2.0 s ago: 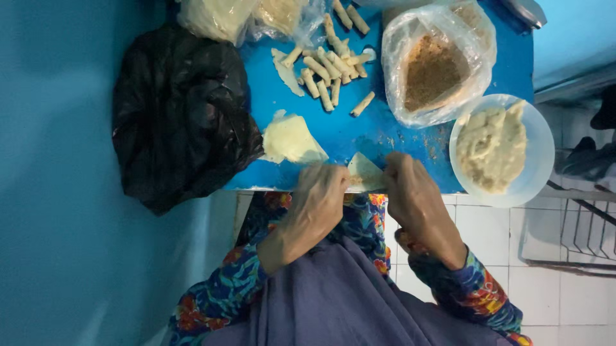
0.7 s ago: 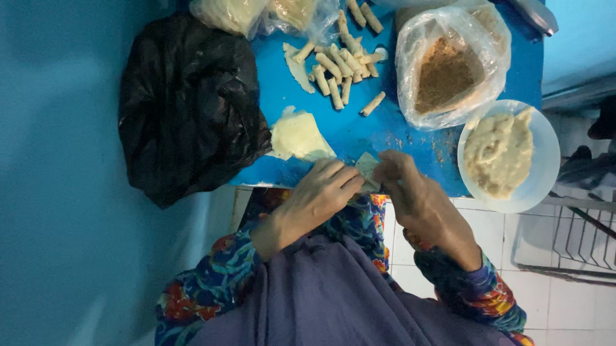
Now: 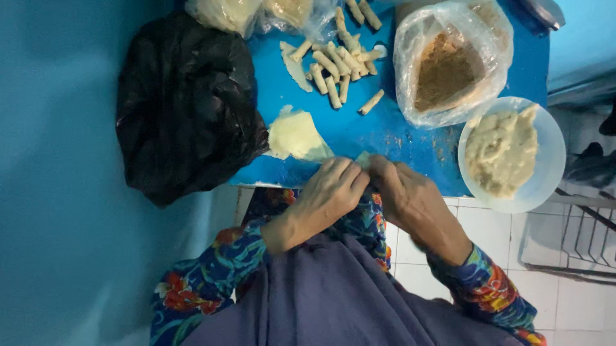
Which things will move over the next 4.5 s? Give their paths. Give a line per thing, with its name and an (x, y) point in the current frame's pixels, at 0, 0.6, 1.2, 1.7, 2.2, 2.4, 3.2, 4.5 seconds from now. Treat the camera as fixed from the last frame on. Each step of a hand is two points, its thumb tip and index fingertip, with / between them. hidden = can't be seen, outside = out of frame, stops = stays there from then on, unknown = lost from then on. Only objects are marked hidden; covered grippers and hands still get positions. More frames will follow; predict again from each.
pastry wrapper / small spring roll: (364, 161) (367, 156) (364, 148) (354, 71) (344, 81) stops
pastry wrapper / small spring roll: hidden hidden hidden (307, 135) (393, 159) (374, 159) (376, 171) (367, 172)
left hand: (356, 186)/(361, 177) (355, 176)/(361, 167) (368, 167)/(356, 125) (296, 128)/(291, 126) (342, 147)/(347, 137) (359, 171)/(364, 159) (362, 194)/(366, 181) (350, 196)/(348, 184)
right hand: (377, 187)/(371, 161) (382, 174)/(381, 146) (377, 171)/(378, 127) (371, 119)/(375, 78) (393, 164)/(427, 117) (393, 176)/(413, 133) (472, 202)/(477, 181) (421, 100)/(420, 76)

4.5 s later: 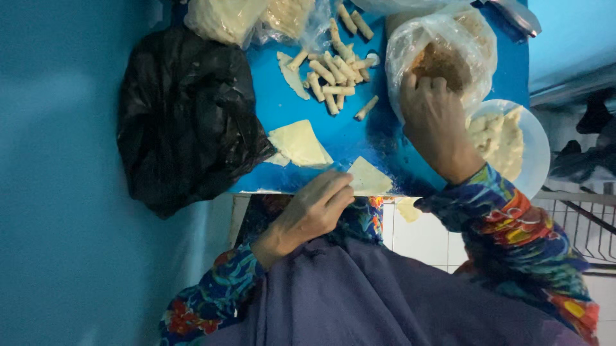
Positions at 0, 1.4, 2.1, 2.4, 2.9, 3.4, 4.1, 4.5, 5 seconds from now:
left hand: (351, 201)/(350, 191) (351, 189)/(345, 183) (352, 197)/(347, 185) (352, 190)/(347, 184) (355, 201)/(350, 181) (350, 198)/(365, 178) (360, 194)/(368, 179) (360, 195)/(359, 174) (367, 190)/(365, 180)
right hand: (415, 108)/(413, 85) (387, 193)/(381, 176) (393, 183)/(393, 167) (370, 200)/(378, 179) (377, 193)/(387, 179) (379, 192)/(388, 173) (383, 196)/(394, 168) (381, 198)/(375, 176) (381, 192)/(387, 161)

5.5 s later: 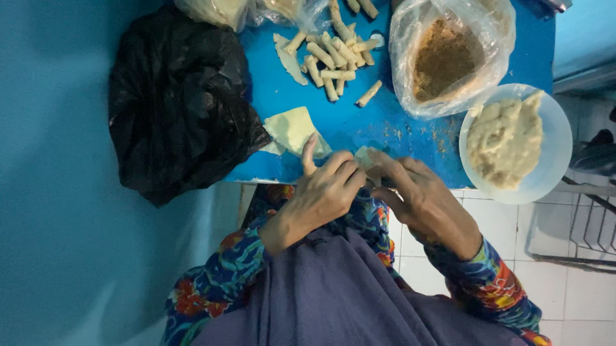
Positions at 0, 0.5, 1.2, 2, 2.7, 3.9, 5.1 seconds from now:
pastry wrapper / small spring roll: (367, 161) (363, 159) (363, 155) (365, 161) (365, 155) (366, 153) (364, 116)
left hand: (359, 177)/(358, 175) (357, 171)/(362, 165) (361, 175)/(360, 167) (352, 164)/(358, 159) (357, 167)/(362, 167) (361, 160)/(360, 161) (300, 135)/(290, 106)
right hand: (376, 195)/(371, 150) (372, 169)/(365, 126) (375, 177)/(371, 134) (378, 181)/(372, 133) (375, 169)/(369, 111) (381, 170)/(379, 127) (387, 111)/(399, 58)

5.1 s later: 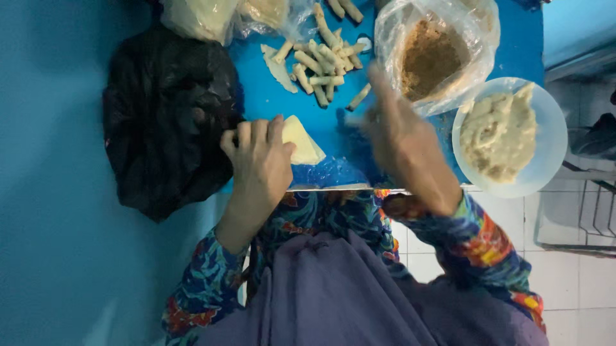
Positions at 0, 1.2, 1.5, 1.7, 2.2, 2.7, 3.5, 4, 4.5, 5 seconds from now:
pastry wrapper / small spring roll: (354, 121) (355, 93) stops
stack of pastry wrappers: (297, 143) (391, 146) (356, 165) (354, 156) (337, 170) (300, 149) (303, 157) stops
thin pastry wrapper: hidden hidden hidden hidden (354, 164) (355, 161) (359, 161) (360, 164) (369, 177) (372, 171)
left hand: (292, 144)/(280, 117) (336, 169)/(334, 137) (333, 160)/(347, 141) (342, 167)/(345, 141) (341, 162)/(342, 141) (341, 179)/(344, 167) (353, 162)/(351, 148) (357, 172)/(357, 169) (358, 176)/(351, 155) (359, 168)/(361, 159)
right hand: (374, 117)/(380, 66) (402, 154)/(426, 124) (361, 178)/(383, 146) (359, 178)/(373, 138) (373, 156)/(379, 129) (368, 174)/(372, 154) (370, 174)/(385, 131) (364, 184)/(386, 147) (378, 175)/(395, 140) (381, 179)/(391, 143)

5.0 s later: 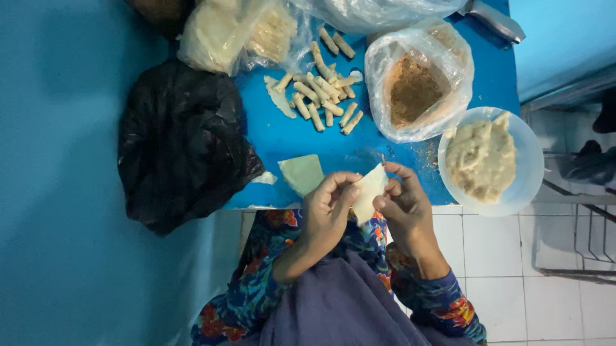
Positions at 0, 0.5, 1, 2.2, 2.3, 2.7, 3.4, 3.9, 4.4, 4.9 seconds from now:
thin pastry wrapper: (369, 192) (369, 187) (370, 196) (375, 189) (374, 188) (376, 189) (396, 181) (366, 185) (362, 185) (356, 186)
thin torn pastry wrapper: hidden hidden hidden hidden hidden (366, 192) (300, 165) (297, 160) stops
left hand: (356, 190)/(357, 181) (361, 201)/(362, 182) (367, 197)/(365, 189) (364, 195)/(366, 188) (365, 197)/(367, 189) (360, 196)/(359, 192) (295, 161)/(295, 156) (348, 209)/(349, 197) (335, 200)/(343, 194) (335, 204)/(341, 195)
right hand: (377, 200)/(386, 167) (379, 199)/(405, 167) (376, 202)/(405, 166) (385, 190)/(413, 164) (383, 191)/(409, 162) (386, 190)/(410, 162) (409, 178)/(427, 145) (402, 193)/(407, 161) (468, 214)/(459, 181) (385, 204)/(363, 185)

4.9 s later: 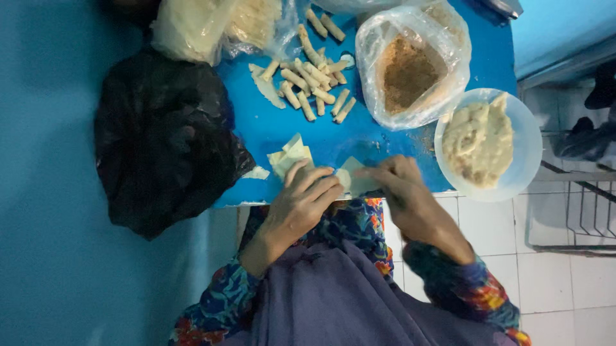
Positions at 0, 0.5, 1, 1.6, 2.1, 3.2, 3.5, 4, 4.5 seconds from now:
thin pastry wrapper: (354, 178) (352, 177) (352, 180) (346, 181) (345, 180) (346, 169) (346, 169) (349, 166) (351, 162)
left hand: (333, 197)/(339, 187) (330, 199)/(336, 188) (329, 199)/(334, 190) (329, 197)/(321, 186) (329, 191)/(324, 187) (336, 183)/(342, 175) (344, 189)/(345, 182) (342, 172)/(339, 172) (339, 179)/(342, 170)
right hand: (385, 195)/(362, 177) (372, 188)/(360, 175) (426, 111)/(408, 95) (391, 74)/(394, 46) (370, 193)/(363, 178) (356, 192)/(343, 171) (356, 185)/(353, 158) (355, 174)/(355, 141) (368, 183)/(361, 161)

